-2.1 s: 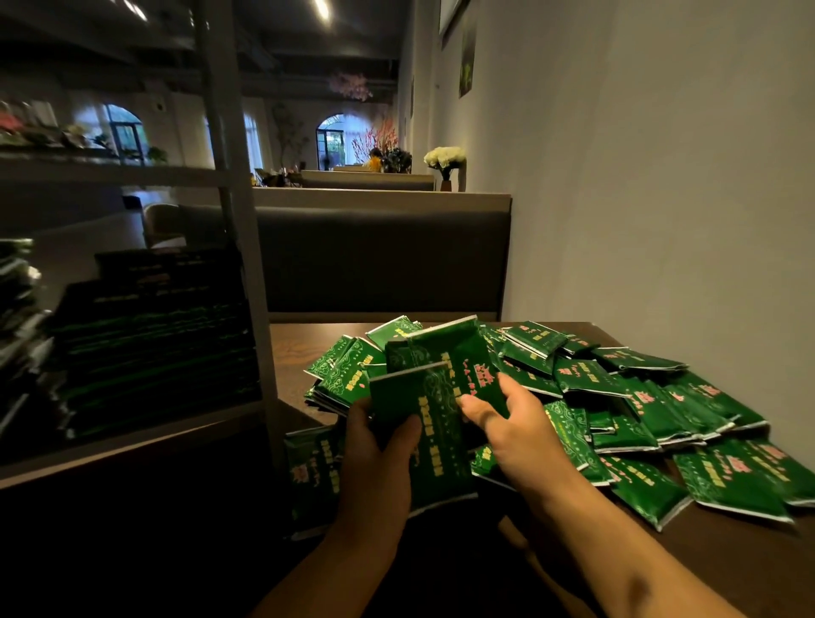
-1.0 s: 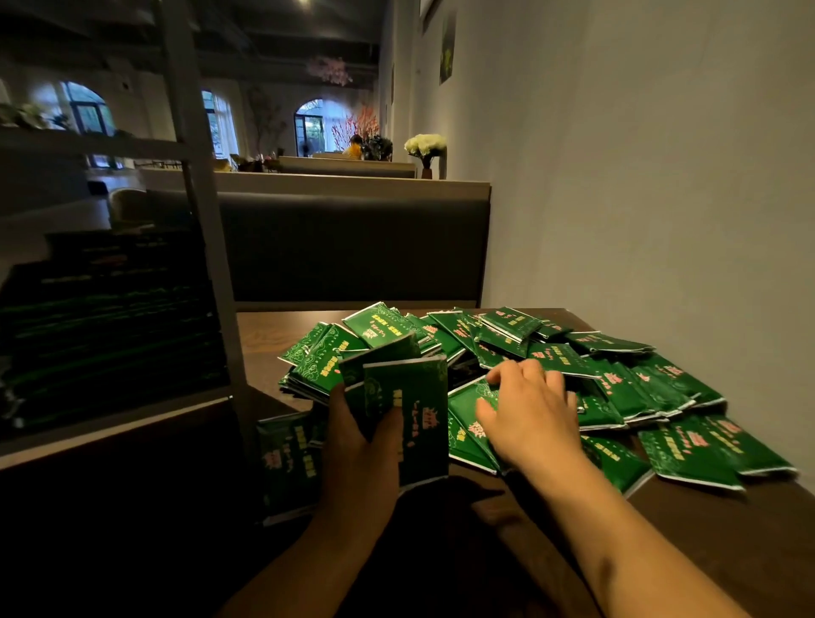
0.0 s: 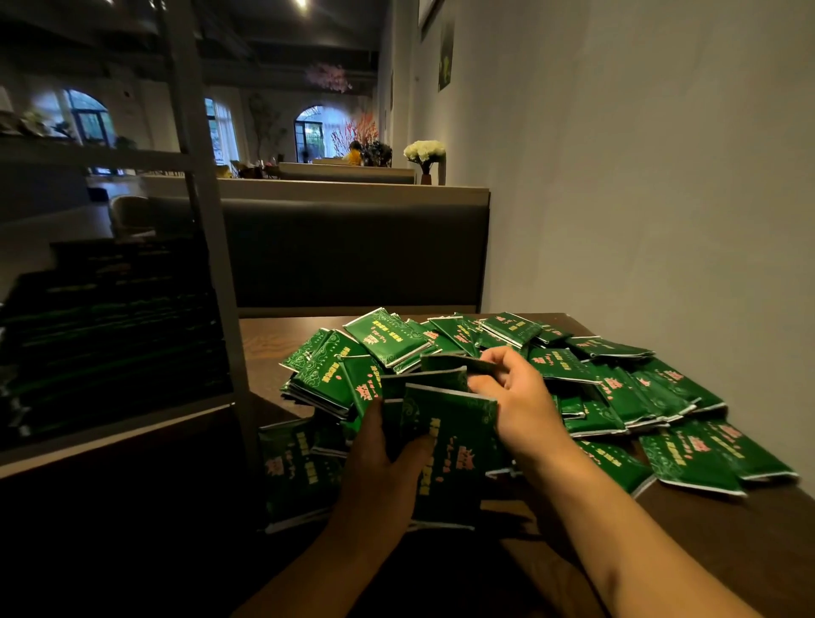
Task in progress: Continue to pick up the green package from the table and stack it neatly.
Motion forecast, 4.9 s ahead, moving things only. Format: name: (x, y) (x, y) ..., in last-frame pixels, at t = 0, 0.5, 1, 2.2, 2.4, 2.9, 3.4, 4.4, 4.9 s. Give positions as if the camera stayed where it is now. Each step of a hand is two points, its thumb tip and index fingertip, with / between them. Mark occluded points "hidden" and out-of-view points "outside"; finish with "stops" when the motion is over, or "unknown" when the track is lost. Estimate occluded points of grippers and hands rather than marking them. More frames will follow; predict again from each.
stack of green packets: (441, 449) (423, 421) (421, 428) (434, 421) (430, 420) (419, 414) (410, 417) (395, 372) (258, 247)
left hand: (431, 431)/(423, 397) (423, 409)/(391, 371) (412, 416)/(385, 377) (431, 414)/(411, 391) (417, 410)/(392, 368) (413, 415)/(390, 358) (405, 435)/(403, 384) (382, 401)/(363, 386) (33, 191)/(84, 230)
right hand: (467, 376)/(471, 371) (477, 367)/(462, 378) (489, 412)/(504, 363) (478, 356)/(448, 365) (463, 369)/(449, 331) (424, 411)/(416, 375) (417, 442)/(405, 387) (420, 392)/(430, 380) (131, 175)/(133, 137)

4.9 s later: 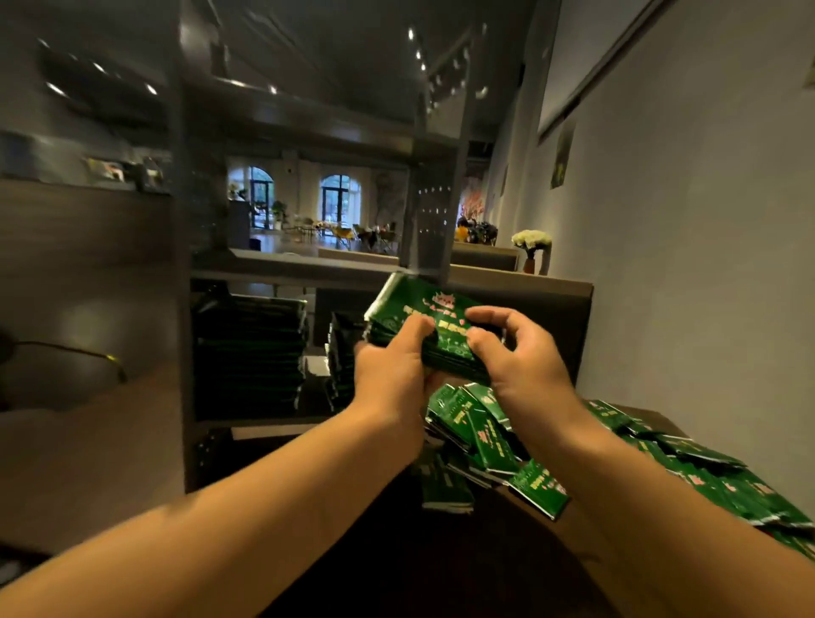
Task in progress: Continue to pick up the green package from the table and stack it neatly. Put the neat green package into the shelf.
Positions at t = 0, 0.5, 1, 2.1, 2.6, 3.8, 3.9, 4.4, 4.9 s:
stack of green packets: (430, 325) (311, 233) (286, 260) (240, 243) (240, 243) hidden hidden hidden hidden
stack of green packets: hidden hidden hidden (545, 478) (545, 478) (526, 498) (525, 498) (522, 454) (513, 435)
left hand: (432, 323)/(417, 328) (262, 258)/(285, 261) (238, 266)/(257, 247) (427, 343)/(440, 337) (484, 404)/(488, 386) (525, 474)/(490, 435) (523, 472)/(488, 435) (519, 436)/(510, 424) (497, 423)/(487, 409)
right hand: (467, 324)/(464, 309) (313, 212)/(318, 210) (271, 228)/(278, 234) (484, 350)/(472, 352) (551, 443)/(541, 442) (516, 480)/(527, 460) (516, 489)/(524, 458) (530, 444)/(550, 428) (593, 416)/(591, 421)

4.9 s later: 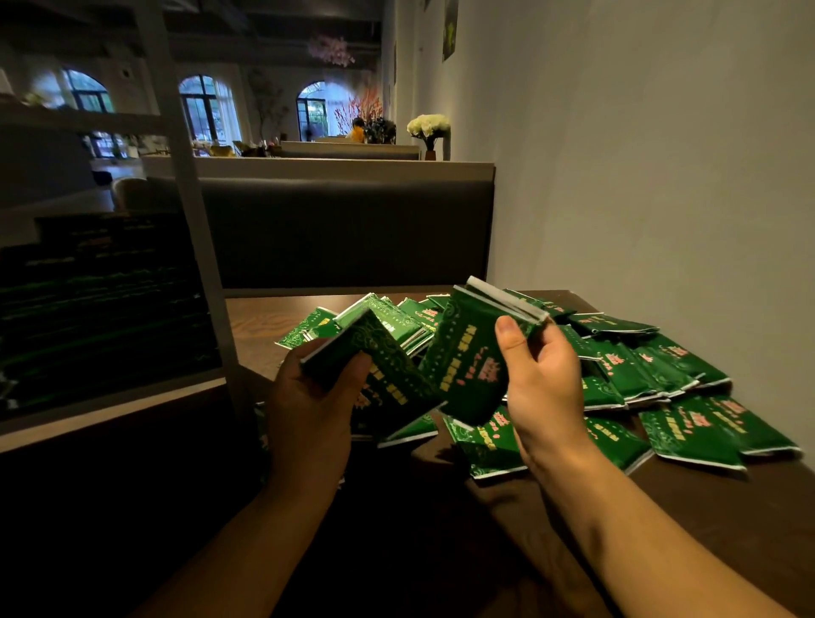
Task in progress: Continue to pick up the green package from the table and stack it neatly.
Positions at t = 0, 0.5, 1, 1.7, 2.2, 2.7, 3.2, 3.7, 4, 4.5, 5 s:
stack of green packets: (376, 376) (363, 372) (411, 399) (380, 396) (411, 417) (380, 383) (374, 384) (348, 375) (395, 395) (467, 361) (470, 364)
green packet: (486, 443) (486, 443) (486, 443) (486, 443) (482, 437) (480, 433) (480, 441) (472, 417) (432, 396) hidden hidden
left hand: (361, 356)/(342, 338) (356, 351)/(337, 335) (370, 361)/(380, 355) (386, 376)/(381, 358) (391, 379)/(396, 358) (377, 380)/(351, 342) (370, 376)/(346, 342) (342, 366)/(313, 340) (394, 377)/(374, 344) (355, 376)/(364, 349) (395, 401)/(336, 364)
right hand: (499, 316)/(497, 322) (503, 317)/(505, 308) (446, 354)/(436, 344) (565, 307)/(542, 320) (440, 352)/(437, 354) (460, 408)/(483, 395) (448, 427)/(499, 376) (453, 376)/(459, 382) (433, 383)/(427, 350) (468, 348)/(497, 322) (473, 358)/(506, 316)

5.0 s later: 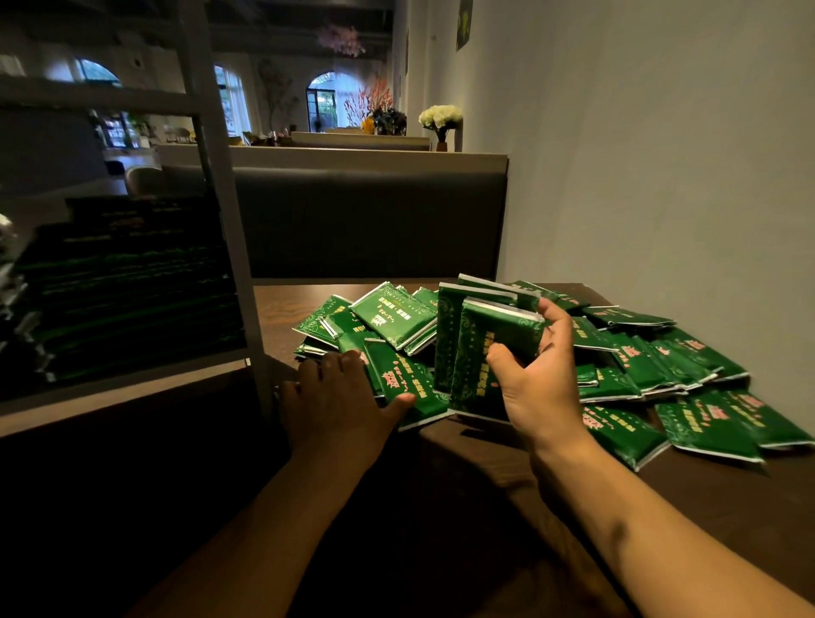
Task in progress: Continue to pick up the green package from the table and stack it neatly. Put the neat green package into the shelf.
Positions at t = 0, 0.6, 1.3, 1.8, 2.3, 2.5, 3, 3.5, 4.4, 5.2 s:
stack of green packets: (490, 350) (516, 345) (444, 379) (442, 380) (440, 380) (434, 378) (415, 357) (411, 322) outside outside
left hand: (413, 387)/(354, 349) (404, 356)/(406, 340) (439, 394)/(400, 331) (446, 395)/(423, 337) (438, 391)/(422, 343) (440, 392)/(424, 344) (422, 370)/(393, 338) (415, 322)/(418, 317) unknown
right hand: (492, 345)/(526, 304) (517, 333)/(544, 309) (457, 353)/(467, 330) (449, 392)/(439, 347) (452, 390)/(439, 350) (446, 396)/(428, 354) (422, 377)/(442, 349) (472, 297)/(482, 276) outside outside

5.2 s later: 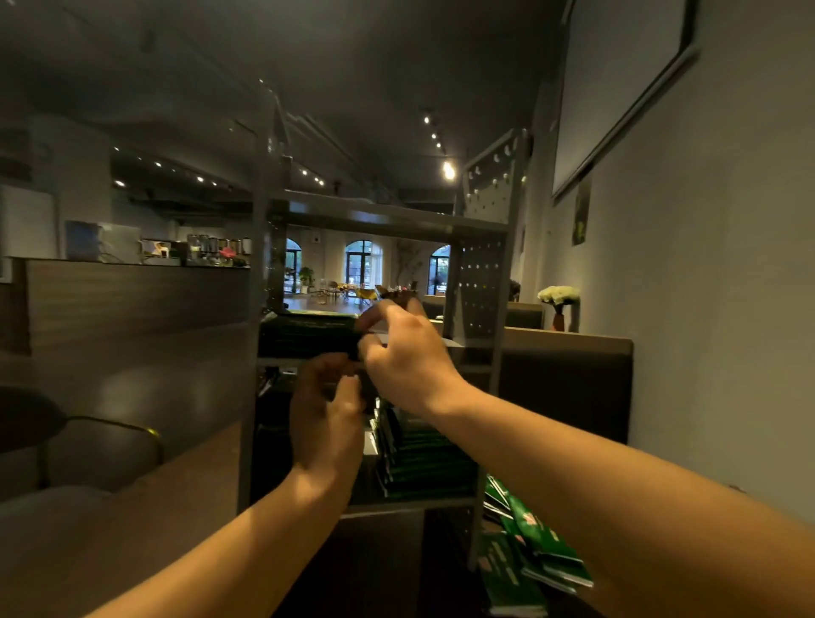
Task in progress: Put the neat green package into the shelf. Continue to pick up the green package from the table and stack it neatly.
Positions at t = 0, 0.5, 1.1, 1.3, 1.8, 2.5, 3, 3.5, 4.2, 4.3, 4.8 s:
stack of green packets: hidden hidden hidden hidden outside (814, 528) (695, 556) (705, 562) (688, 561) (693, 570) (699, 575)
left hand: (351, 374)/(350, 354) (621, 507)/(624, 484) (718, 595)/(738, 589) (718, 602)/(734, 597) (704, 594)/(726, 597) (708, 570)/(696, 543) (652, 543)/(666, 549) (662, 543)/(676, 551) (679, 559)/(674, 544) (692, 571)/(680, 549) (701, 588)/(702, 568)
right hand: (360, 332)/(354, 324) (622, 508)/(611, 498) outside outside outside outside (744, 557)/(734, 552) (739, 554)/(734, 558) (713, 585)/(713, 552) (710, 599)/(694, 567) outside

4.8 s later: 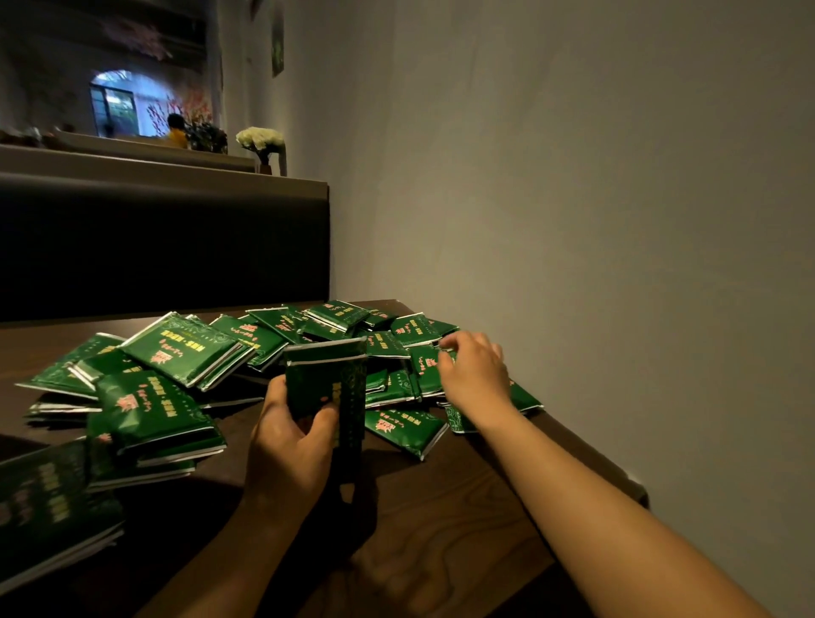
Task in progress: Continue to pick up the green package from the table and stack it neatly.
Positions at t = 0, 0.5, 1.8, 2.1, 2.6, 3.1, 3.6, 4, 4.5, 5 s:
stack of green packets: (327, 390) (331, 390) (327, 391) (330, 395) (337, 404) (345, 409) (340, 399) (349, 391) (347, 397) (334, 393)
green packet: hidden hidden hidden (471, 414) (472, 400) (469, 335) (378, 362) hidden hidden hidden
left hand: (331, 402)/(328, 382) (333, 404)/(329, 385) (327, 397)/(308, 369) (327, 402)/(326, 378) (327, 408)/(321, 368) (338, 410)/(338, 384) (330, 404)/(328, 379) (339, 413)/(311, 354) (336, 417)/(331, 379) (333, 411)/(320, 391)
right hand: (443, 348)/(441, 340) (464, 376)/(484, 370) (413, 368)/(416, 374) (451, 396)/(480, 367) (469, 371)/(511, 340) (489, 327)/(513, 305) (383, 383)/(372, 365) (359, 415)/(351, 376) (351, 431)/(352, 377) (342, 426)/(342, 392)

